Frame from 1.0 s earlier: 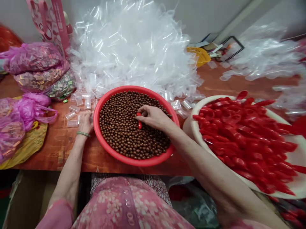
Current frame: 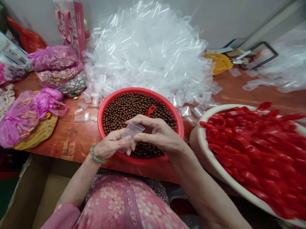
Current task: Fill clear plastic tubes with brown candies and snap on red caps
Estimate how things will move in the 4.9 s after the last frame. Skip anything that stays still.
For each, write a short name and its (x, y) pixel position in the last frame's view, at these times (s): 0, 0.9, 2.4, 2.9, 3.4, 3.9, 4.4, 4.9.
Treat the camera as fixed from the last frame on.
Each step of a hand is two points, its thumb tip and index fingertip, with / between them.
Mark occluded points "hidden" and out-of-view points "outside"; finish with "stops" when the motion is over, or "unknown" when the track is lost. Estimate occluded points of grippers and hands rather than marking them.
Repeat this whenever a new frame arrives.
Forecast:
clear plastic tube: (127, 137) (131, 151) (119, 127) (124, 125) (130, 122) (130, 123) (129, 126) (127, 125)
clear plastic tube: (134, 132) (145, 146) (157, 132) (151, 128) (144, 124) (144, 127) (140, 127) (139, 127)
clear plastic tube: (137, 129) (148, 146) (152, 118) (155, 114) stops
left hand: (134, 139)/(134, 144) (144, 167)/(137, 160) (116, 131)/(115, 128) (123, 126)/(126, 127) (136, 132)/(137, 120) (138, 129)/(139, 120) (139, 130)/(140, 125) (134, 130)/(136, 127)
right hand: (134, 138)/(127, 125) (136, 152)/(128, 141) (155, 136)/(152, 133) (145, 130)/(144, 129) (138, 128)/(140, 119) (136, 131)/(141, 126) (145, 125)/(138, 120) (138, 127)/(142, 127)

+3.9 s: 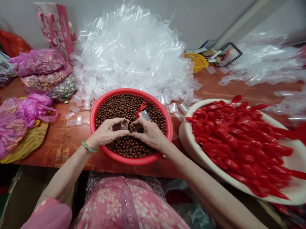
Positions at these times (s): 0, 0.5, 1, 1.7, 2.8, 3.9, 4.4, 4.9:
clear plastic tube: (121, 125) (121, 129) (119, 128) (116, 124) (113, 125) (119, 131) (119, 133) (121, 135)
red plastic cap: (142, 107) (142, 107) (142, 107) (143, 107) (123, 115) (119, 119) (117, 123) (121, 126)
left hand: (129, 131)/(130, 122) (130, 132)/(132, 127) (126, 132)/(128, 129) (122, 127)/(123, 121) (120, 121)/(120, 119) (107, 112)/(125, 125) (111, 114)/(126, 132) (120, 118)/(127, 135)
right hand: (129, 133)/(133, 127) (136, 127)/(129, 122) (129, 130)/(133, 128) (140, 119)/(142, 116) (127, 118)/(121, 116) (123, 119)/(121, 117) (122, 125)/(120, 129) (124, 128)/(125, 134)

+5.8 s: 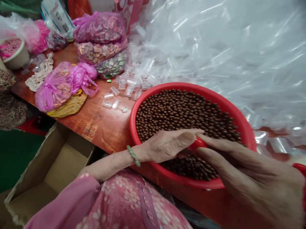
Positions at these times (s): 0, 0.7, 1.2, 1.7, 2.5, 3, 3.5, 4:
clear plastic tube: hidden hidden hidden (106, 137) (102, 137) (106, 153) (89, 124) (85, 124)
red plastic cap: (197, 144) hidden hidden (106, 129) (103, 130) (97, 124) (90, 119) (84, 118)
left hand: (198, 135)/(206, 134) (186, 165)/(192, 146) (159, 153)/(171, 140) (94, 161)/(89, 152) (89, 150)/(89, 143) (111, 151)/(115, 143) (97, 122)/(95, 112) (176, 139)/(181, 126)
right hand: (199, 148)/(201, 137) (155, 179)/(173, 151) (138, 175)/(144, 145) (104, 141)/(105, 129) (95, 142)/(100, 130) (106, 156)/(105, 144) (98, 157)/(101, 142) (195, 136)/(199, 128)

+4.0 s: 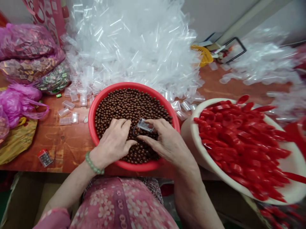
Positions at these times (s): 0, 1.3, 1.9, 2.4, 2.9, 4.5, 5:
clear plastic tube: hidden (126, 126) (129, 136) (116, 137) (125, 142) hidden hidden
left hand: (132, 139)/(131, 126) (136, 131)/(135, 125) (139, 144)/(140, 135) (128, 141)/(125, 135) (138, 145)/(136, 141) unknown
right hand: (142, 132)/(142, 123) (149, 124)/(144, 119) (142, 137)/(142, 135) (193, 163)/(189, 165) (228, 149)/(228, 145) (153, 154)/(138, 146) (147, 139)/(145, 129)

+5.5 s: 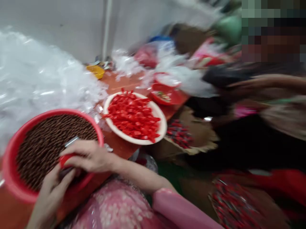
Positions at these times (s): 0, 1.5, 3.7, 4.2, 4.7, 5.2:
clear plastic tube: (67, 172) (70, 172) outside outside stops
clear plastic tube: (72, 142) (72, 142) (73, 152) (63, 156) (51, 161) (42, 172)
red plastic cap: (66, 160) (64, 169) outside outside stops
left hand: (77, 169)/(79, 163) (72, 175)/(76, 175) outside (35, 186)/(41, 169) (46, 171)/(44, 157) (53, 170)/(54, 154)
right hand: (61, 165)/(59, 162) (62, 178)/(46, 171) (75, 154)/(70, 150) (77, 146)/(77, 149) (55, 168)/(51, 162) (49, 173)/(44, 164)

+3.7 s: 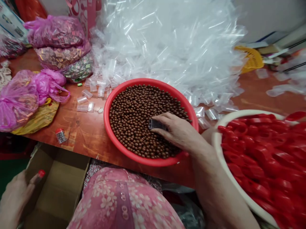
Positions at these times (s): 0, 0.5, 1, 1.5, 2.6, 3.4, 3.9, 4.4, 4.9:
clear plastic tube: (36, 179) (57, 166) stops
clear plastic tube: (156, 125) (151, 121) (145, 117) (145, 120) (157, 113) (157, 120) (141, 117) (140, 120) (142, 121)
red plastic cap: (42, 173) (61, 164) stops
red plastic cap: hidden hidden hidden hidden hidden outside (160, 111) (150, 119) (152, 113)
left hand: (41, 169)/(34, 173) (128, 125)/(132, 116) (132, 121)/(133, 108) (147, 126)/(150, 113) (156, 117)/(151, 110) (165, 127)/(160, 123) (149, 121)/(149, 116) (148, 127)/(150, 122) (151, 127)/(150, 123)
right hand: (153, 127)/(150, 120) (158, 122)/(155, 124) (140, 124)/(135, 116) (149, 127)/(143, 115) (226, 124)/(232, 121) outside (172, 110)/(174, 110) (152, 122)/(150, 117) (156, 114)/(154, 109)

